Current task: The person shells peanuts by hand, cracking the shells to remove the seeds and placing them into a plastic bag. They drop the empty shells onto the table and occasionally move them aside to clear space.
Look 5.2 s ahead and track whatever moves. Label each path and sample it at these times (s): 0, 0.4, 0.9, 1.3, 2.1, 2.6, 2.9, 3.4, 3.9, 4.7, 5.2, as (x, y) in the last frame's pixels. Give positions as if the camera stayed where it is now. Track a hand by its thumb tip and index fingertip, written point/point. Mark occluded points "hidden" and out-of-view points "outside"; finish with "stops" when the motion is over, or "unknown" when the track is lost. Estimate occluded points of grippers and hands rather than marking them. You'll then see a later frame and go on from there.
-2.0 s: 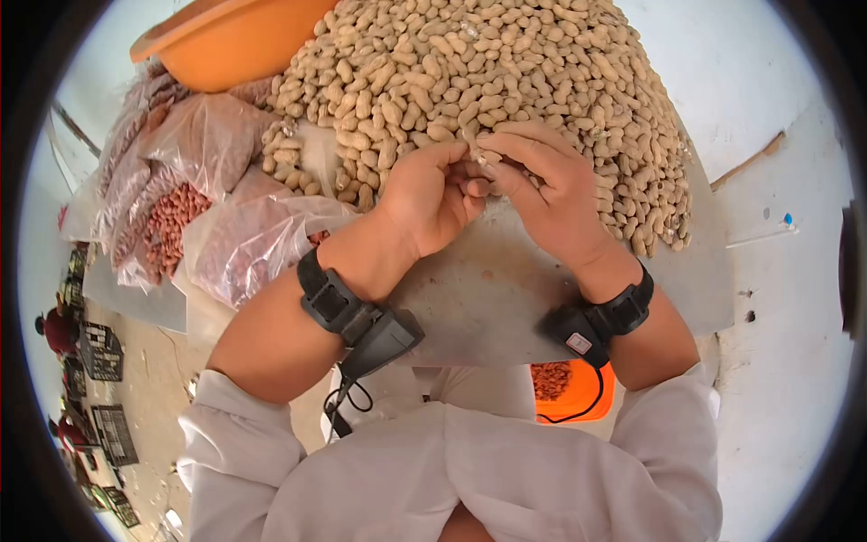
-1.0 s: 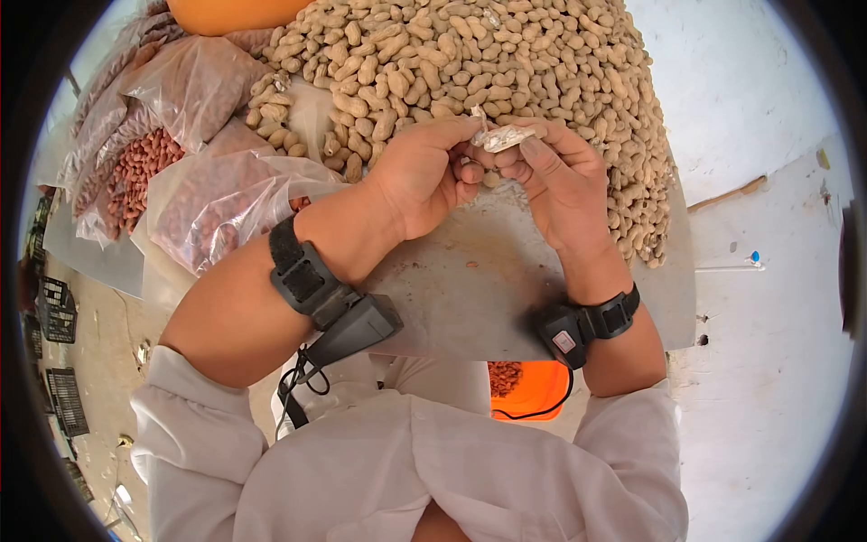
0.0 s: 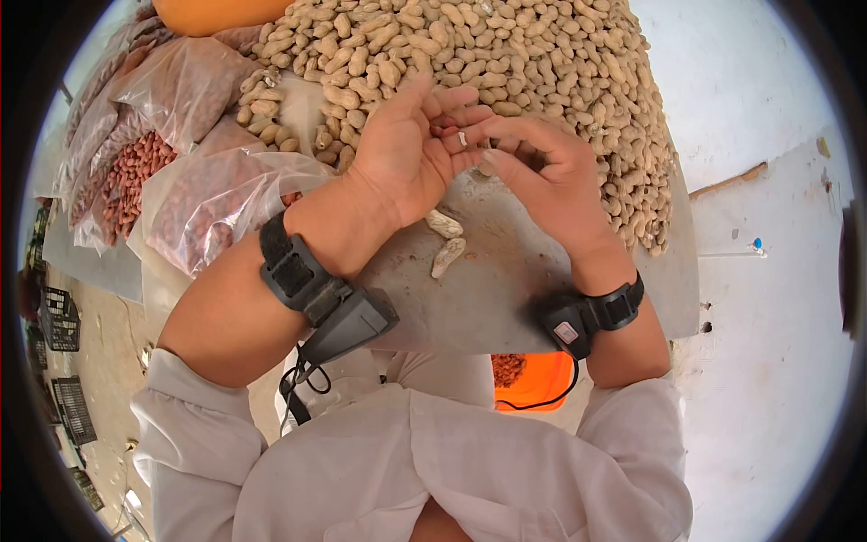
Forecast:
peanut pod: hidden hidden (490, 167) (502, 141) (503, 146) (501, 141) (509, 134) (506, 128) (500, 144) (487, 223) (487, 223)
handful of red peanut kernels: (444, 130) (461, 141) (430, 133) (451, 151) hidden hidden hidden (466, 155) (460, 160) hidden hidden
left hand: (421, 74)/(479, 96) (440, 81)/(501, 106) (420, 76)/(465, 91) (476, 110)/(489, 110) (509, 149)/(504, 160) (503, 143)/(507, 152) (504, 126)/(516, 140) (487, 121)/(510, 125) (476, 145)/(501, 140) (467, 168)/(485, 169) (460, 138)/(485, 134)
right hand: (491, 158)/(489, 145) (496, 155)/(496, 151) (503, 171)/(505, 160) (503, 153)/(502, 144) (501, 154)/(484, 120) (500, 154)/(487, 127) (506, 147)/(498, 123) (512, 143)/(500, 117) (507, 157)/(494, 131) (510, 169)/(503, 168) (489, 176)/(470, 158)

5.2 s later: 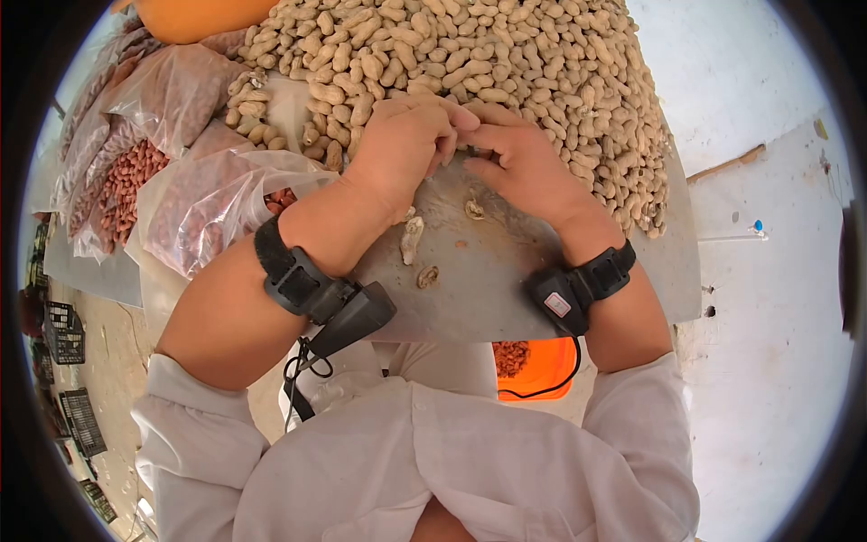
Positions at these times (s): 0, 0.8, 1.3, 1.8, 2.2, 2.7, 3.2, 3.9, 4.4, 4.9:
peanut pod: (470, 150) (483, 111) (480, 120) (482, 113) (483, 109) (460, 127) (451, 199) hidden hidden hidden
peanut pod: hidden hidden hidden hidden hidden hidden hidden hidden (427, 192) (491, 99)
handful of red peanut kernels: hidden (435, 124) (440, 131) (439, 123) (439, 128) (440, 135) (386, 100) (383, 92) (381, 90) (412, 101)
left hand: (442, 126)/(468, 120) (478, 114)/(481, 109) (473, 125)/(471, 131) (477, 117)/(475, 120) (463, 105)/(481, 103) (447, 108)/(474, 110) (385, 66)/(414, 55) (382, 51)/(407, 47) (378, 52)/(407, 44) (467, 99)/(476, 95)
right hand: (476, 162)/(455, 146) (493, 122)/(487, 110) (489, 134)/(483, 126) (500, 119)/(488, 114) (504, 111)/(496, 100) (483, 126)/(479, 116) (466, 199)/(458, 187) (440, 215)/(423, 198) (442, 196)/(416, 186) (503, 109)/(505, 97)

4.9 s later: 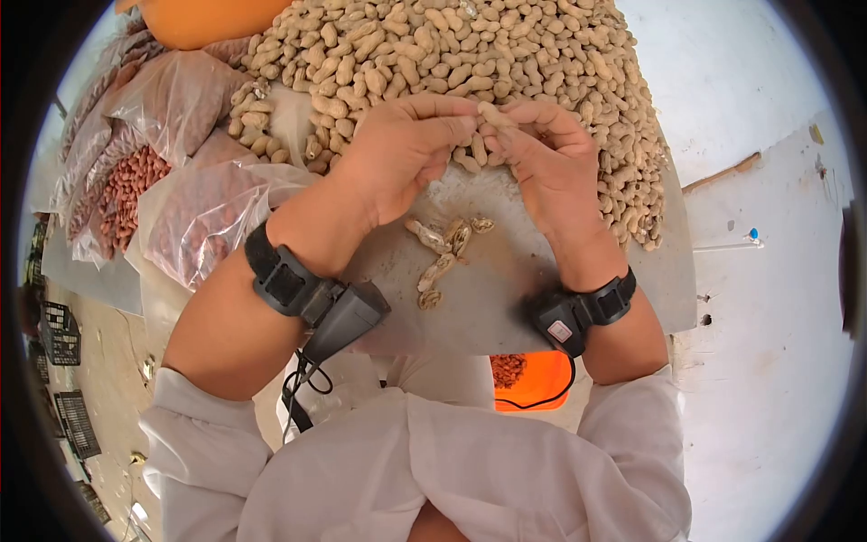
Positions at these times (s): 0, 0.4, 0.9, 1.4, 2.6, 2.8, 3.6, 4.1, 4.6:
peanut pod: (494, 118) (484, 125) (481, 129) (495, 131) (468, 212) hidden hidden hidden hidden
peanut pod: hidden hidden hidden hidden (419, 175) (417, 179) (491, 133) (484, 134) (488, 126)
handful of red peanut kernels: (417, 118) (442, 129) (441, 132) (443, 127) (389, 108) (398, 111) (427, 124) (446, 133) (446, 130)
left hand: (471, 118)/(479, 113) (489, 132)/(492, 118) (477, 131)/(478, 126) (473, 123)/(486, 115) (385, 66)/(413, 75) (390, 69)/(416, 80) (481, 129)/(482, 122) (483, 138)/(485, 137) (485, 131)/(484, 134)
right hand: (506, 128)/(508, 116) (487, 136)/(481, 126) (492, 141)/(479, 149) (514, 121)/(494, 119) (480, 180)/(472, 168) (437, 197)/(428, 174) (489, 147)/(495, 138) (484, 154)/(490, 159) (493, 145)/(491, 152)

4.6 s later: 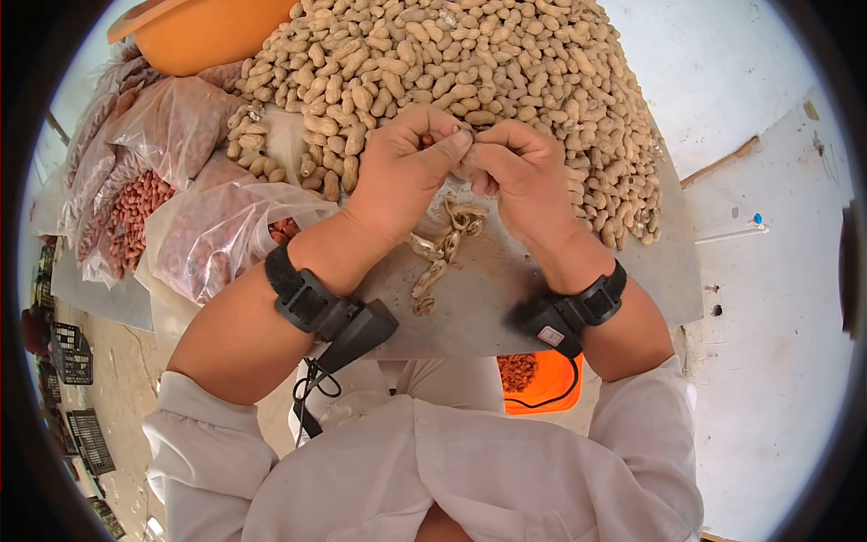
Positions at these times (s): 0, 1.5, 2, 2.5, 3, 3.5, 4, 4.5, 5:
peanut pod: (466, 133) (438, 151) (432, 159) (438, 138) (462, 128) (477, 137) (466, 219) hidden hidden
handful of red peanut kernels: (427, 141) (421, 161) (423, 160) (425, 158) (429, 158) (412, 145) (396, 131) hidden hidden
left hand: (464, 138)/(463, 142) (432, 127)/(430, 144) (441, 127)/(447, 138) (431, 115)/(431, 143) (439, 127)/(438, 149) (417, 111)/(442, 120) (389, 96)/(425, 103) (420, 108)/(431, 117) (463, 135)/(465, 135)
right hand: (474, 151)/(473, 158) (461, 170)/(448, 143) (455, 177)/(445, 145) (461, 170)/(447, 144) (484, 138)/(479, 119) (495, 139)/(487, 126) (476, 163)/(470, 156) (473, 156)/(463, 146) (477, 154)/(477, 142)

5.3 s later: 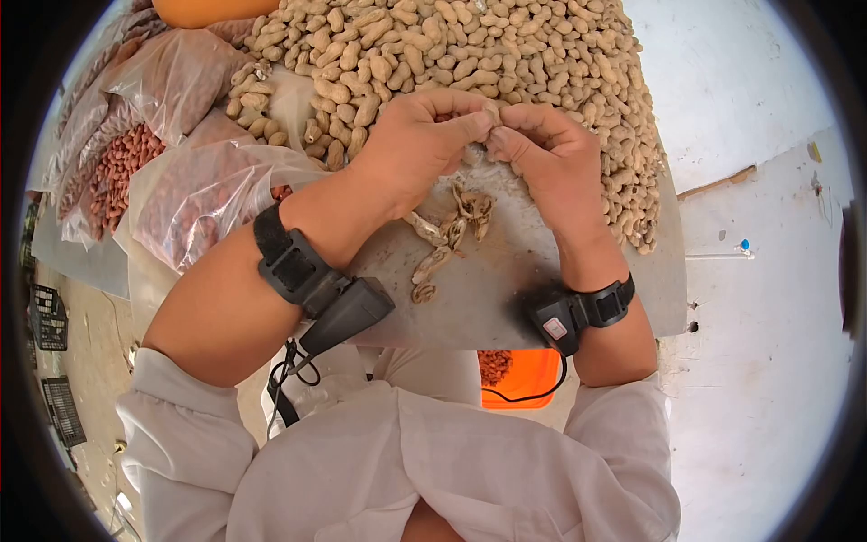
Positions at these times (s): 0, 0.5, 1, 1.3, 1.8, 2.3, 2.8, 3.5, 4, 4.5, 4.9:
peanut pod: (492, 119) (493, 128) (488, 132) (487, 130) (496, 123) (501, 116) (436, 210) stops
peanut pod: hidden hidden hidden hidden hidden hidden hidden (497, 149) (506, 140) (492, 119) (496, 123)
handful of red peanut kernels: hidden (454, 123) (451, 128) (450, 122) (447, 129) (445, 137) (424, 115) (444, 128) (440, 126) (447, 125) (452, 124)
left hand: (488, 116)/(492, 115) (496, 133)/(497, 124) (483, 137)/(485, 133) (484, 130)/(487, 124) (476, 120)/(488, 116) (457, 97)/(475, 119) (433, 77)/(453, 92) (458, 87)/(475, 116) (460, 95)/(466, 106) (489, 117)/(492, 114) (493, 129)/(496, 123)
right hand: (499, 134)/(499, 120) (500, 144)/(499, 135) (491, 152)/(496, 152) (501, 137)/(490, 137) (506, 125)/(498, 119) (508, 132)/(505, 114) (514, 177)/(506, 164) (507, 140)/(506, 124) (510, 143)/(512, 136) (504, 134)/(506, 120) (503, 136)/(503, 126)

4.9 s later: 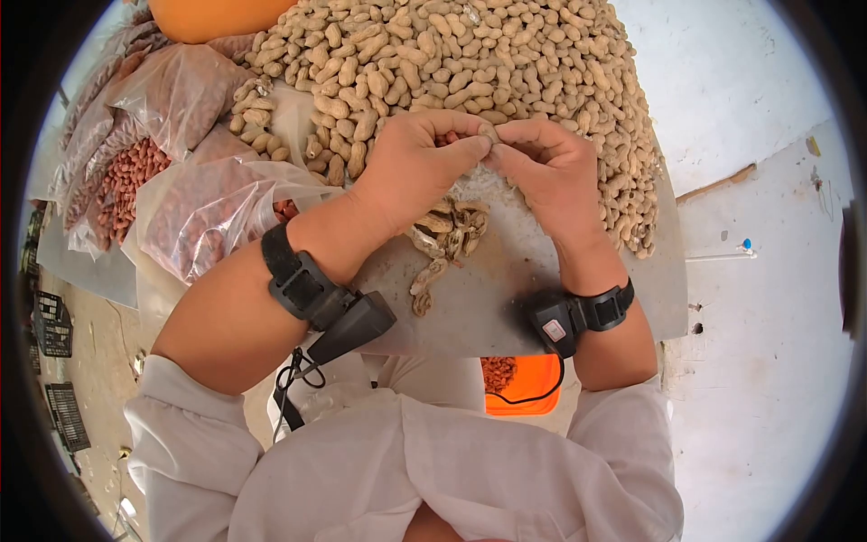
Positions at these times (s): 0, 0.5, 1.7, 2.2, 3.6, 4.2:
peanut pod: (489, 135) (486, 142) (480, 139) (436, 213) hidden hidden
handful of red peanut kernels: (447, 138) (447, 140) (457, 162) (412, 124) (451, 149) (449, 140)
left hand: (486, 142)/(489, 135) (483, 148)/(481, 148) (457, 119)/(469, 152) (419, 84)/(437, 97) (486, 148)/(481, 154) (486, 142)/(478, 150)
right hand: (496, 149)/(496, 138) (493, 153)/(488, 148) (503, 140)/(498, 129) (482, 190)/(472, 178) (490, 141)/(483, 139) (492, 132)/(482, 130)

